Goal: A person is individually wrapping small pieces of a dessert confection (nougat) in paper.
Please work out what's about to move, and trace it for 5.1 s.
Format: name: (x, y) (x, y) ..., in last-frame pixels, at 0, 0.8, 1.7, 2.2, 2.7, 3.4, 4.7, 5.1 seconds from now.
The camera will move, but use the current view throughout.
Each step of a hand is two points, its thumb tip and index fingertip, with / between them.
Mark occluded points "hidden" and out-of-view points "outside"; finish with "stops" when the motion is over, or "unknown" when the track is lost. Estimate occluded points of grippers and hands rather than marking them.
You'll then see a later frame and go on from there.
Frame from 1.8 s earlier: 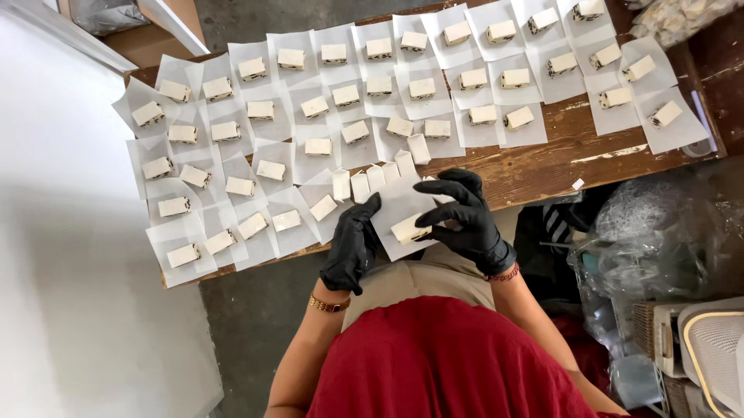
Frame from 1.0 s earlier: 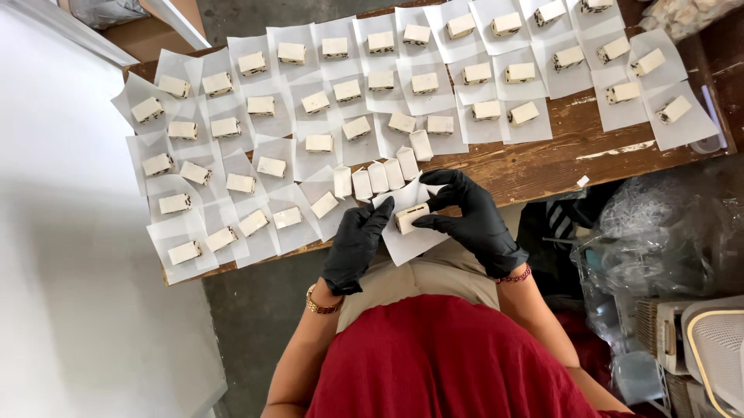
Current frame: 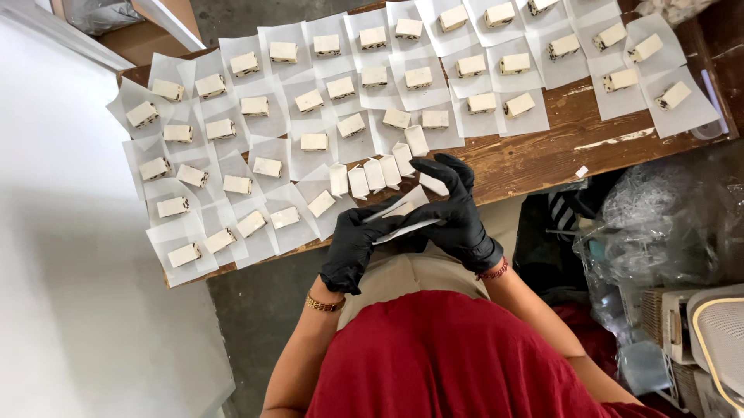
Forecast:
cream nougat piece: (402, 210) hidden hidden hidden hidden hidden (422, 202) (423, 208)
white wrapping paper square: (402, 216) (395, 211) (417, 223) (425, 228) (431, 211) (421, 207) (422, 198) (418, 200)
left hand: (415, 218)/(398, 205) (421, 205)/(395, 197) (414, 217)/(401, 209) (417, 229)/(408, 215) (434, 220)/(420, 196) (430, 215)/(419, 198) (429, 207)/(417, 196) (412, 209)/(415, 198)
right hand: (406, 230)/(400, 219) (412, 211)/(417, 192) (419, 245)/(431, 172) (425, 237)/(429, 223) (442, 218)/(445, 171) (461, 171)/(459, 180) (432, 207)/(444, 205) (432, 215)/(444, 214)

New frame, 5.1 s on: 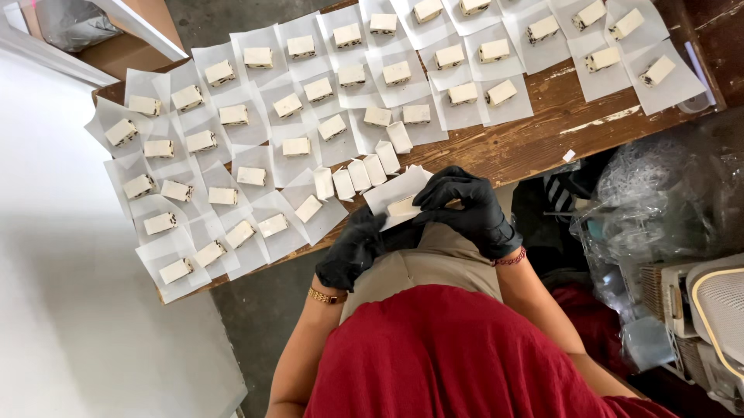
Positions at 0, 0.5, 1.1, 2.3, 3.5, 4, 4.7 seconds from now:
white wrapping paper square: (399, 199) (399, 206) (405, 209) (406, 212) (398, 217) (394, 209) (389, 209)
left hand: (395, 208)/(398, 196) (410, 201)/(393, 195) (374, 196)/(377, 194) (404, 215)/(376, 193) (414, 201)/(393, 192) (388, 204)/(383, 194) (411, 202)/(397, 197)
right hand: (413, 213)/(425, 211) (420, 243)/(426, 235) (417, 215)/(413, 198) (414, 215)/(411, 192) (435, 269)/(421, 168) (391, 211)/(402, 174) (408, 192)/(409, 167)

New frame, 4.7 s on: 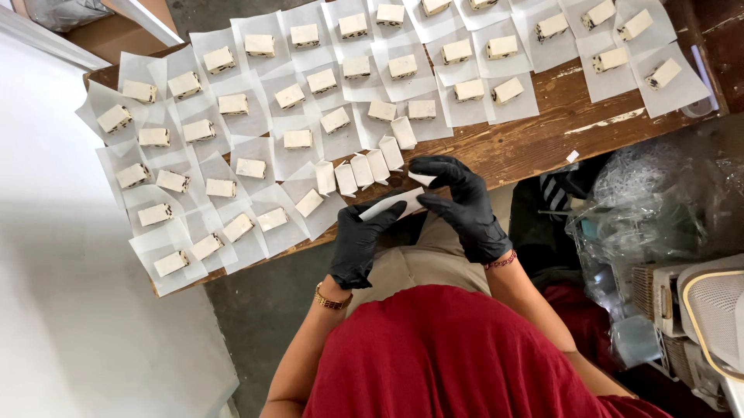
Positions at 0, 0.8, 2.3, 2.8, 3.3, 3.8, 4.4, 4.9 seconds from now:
white wrapping paper square: (393, 206) (387, 198) (462, 189) (490, 150) (492, 148) (494, 151) stops
left hand: (416, 199)/(400, 193) (409, 198)/(389, 197) (463, 189)/(458, 175) (486, 160)/(491, 148) (471, 158)/(462, 144) (475, 163)/(479, 144) (477, 164)/(481, 149) (484, 159)/(486, 155)
right hand: (413, 189)/(414, 163) (409, 202)/(413, 192) (457, 200)/(460, 169) (491, 157)/(496, 141) (502, 158)/(498, 146) (513, 162)/(523, 145) (518, 158)/(514, 145) (505, 150)/(506, 137)

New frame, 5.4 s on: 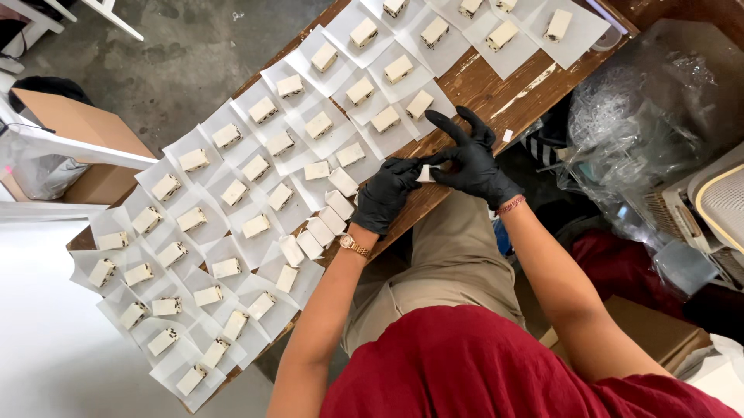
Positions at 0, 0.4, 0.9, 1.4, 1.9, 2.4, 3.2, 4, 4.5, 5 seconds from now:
white wrapping paper square: (424, 173) (425, 174) (420, 171) (429, 183) (435, 221) (425, 248) (411, 217) (411, 184) (415, 178) (416, 179)
left hand: (424, 180)/(425, 170) (424, 181)/(423, 170) (415, 180)/(419, 170) (429, 191)/(424, 177) (440, 206)/(435, 198) (430, 224)/(430, 224) (411, 195)/(413, 191) (439, 202)/(420, 172) (422, 182)/(414, 165) (424, 176)/(421, 162)
right hand: (429, 171)/(424, 163) (435, 185)/(430, 175) (417, 180)/(428, 176) (434, 206)/(441, 173) (424, 207)/(453, 193) (420, 224)/(445, 231) (415, 192)/(421, 176) (406, 183)/(393, 156) (432, 177)/(419, 164) (423, 193)/(424, 173)

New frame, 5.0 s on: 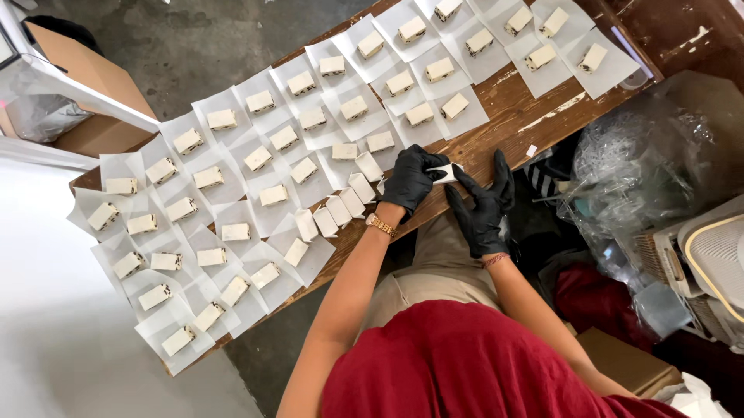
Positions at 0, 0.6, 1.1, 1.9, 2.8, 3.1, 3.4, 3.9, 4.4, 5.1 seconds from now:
white wrapping paper square: (443, 174) (443, 174) (436, 185) (449, 189) (451, 198) (448, 212) (440, 220) (434, 222) (445, 224) (426, 216)
left hand: (449, 174)/(449, 160) (444, 195)/(447, 163) (443, 191)/(437, 175) (460, 198)/(453, 168) (459, 197)/(456, 190) (454, 201)/(453, 205) (442, 201)/(446, 195) (439, 211)/(442, 203) (443, 208)/(455, 214) (420, 199)/(436, 208)
right hand: (450, 188)/(455, 168) (449, 180)/(458, 178) (442, 193)/(450, 188) (461, 163)/(463, 165) (446, 195)/(454, 177) (445, 198)/(452, 186) (438, 211)/(442, 196) (437, 213)/(429, 202) (449, 204)/(443, 198) (443, 212)/(422, 194)

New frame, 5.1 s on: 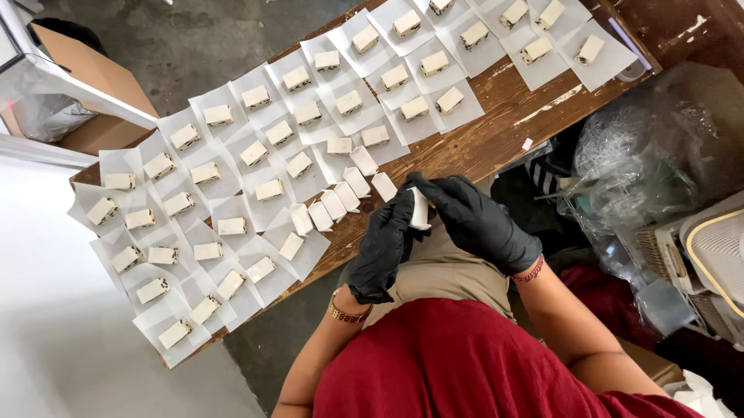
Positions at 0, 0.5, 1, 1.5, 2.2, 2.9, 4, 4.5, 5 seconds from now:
white wrapping paper square: (418, 208) (422, 192) (410, 169) (393, 170) (400, 167) stops
cream nougat piece: (536, 49) (536, 49) (536, 49) (536, 49) (536, 49) (534, 97) (453, 167) (451, 171) (450, 163)
white wrapping paper square: (536, 56) (536, 56) (536, 56) (536, 56) (527, 36) (543, 95) (458, 163) (453, 159) (456, 167)
left hand: (413, 191)/(430, 200) (427, 202)/(406, 177) (395, 204)/(372, 179) (421, 203)/(411, 185) (452, 193)/(464, 182) (451, 197)/(457, 189) (428, 186)/(435, 173) (458, 180)/(441, 151) (455, 170)/(452, 148)
right hand: (435, 204)/(414, 185) (415, 197)/(417, 182) (412, 175)/(411, 165) (409, 194)/(410, 178) (519, 74)/(520, 62) (512, 144)/(517, 123) (461, 202)/(460, 185) (468, 180)/(469, 173) (473, 191)/(469, 187)

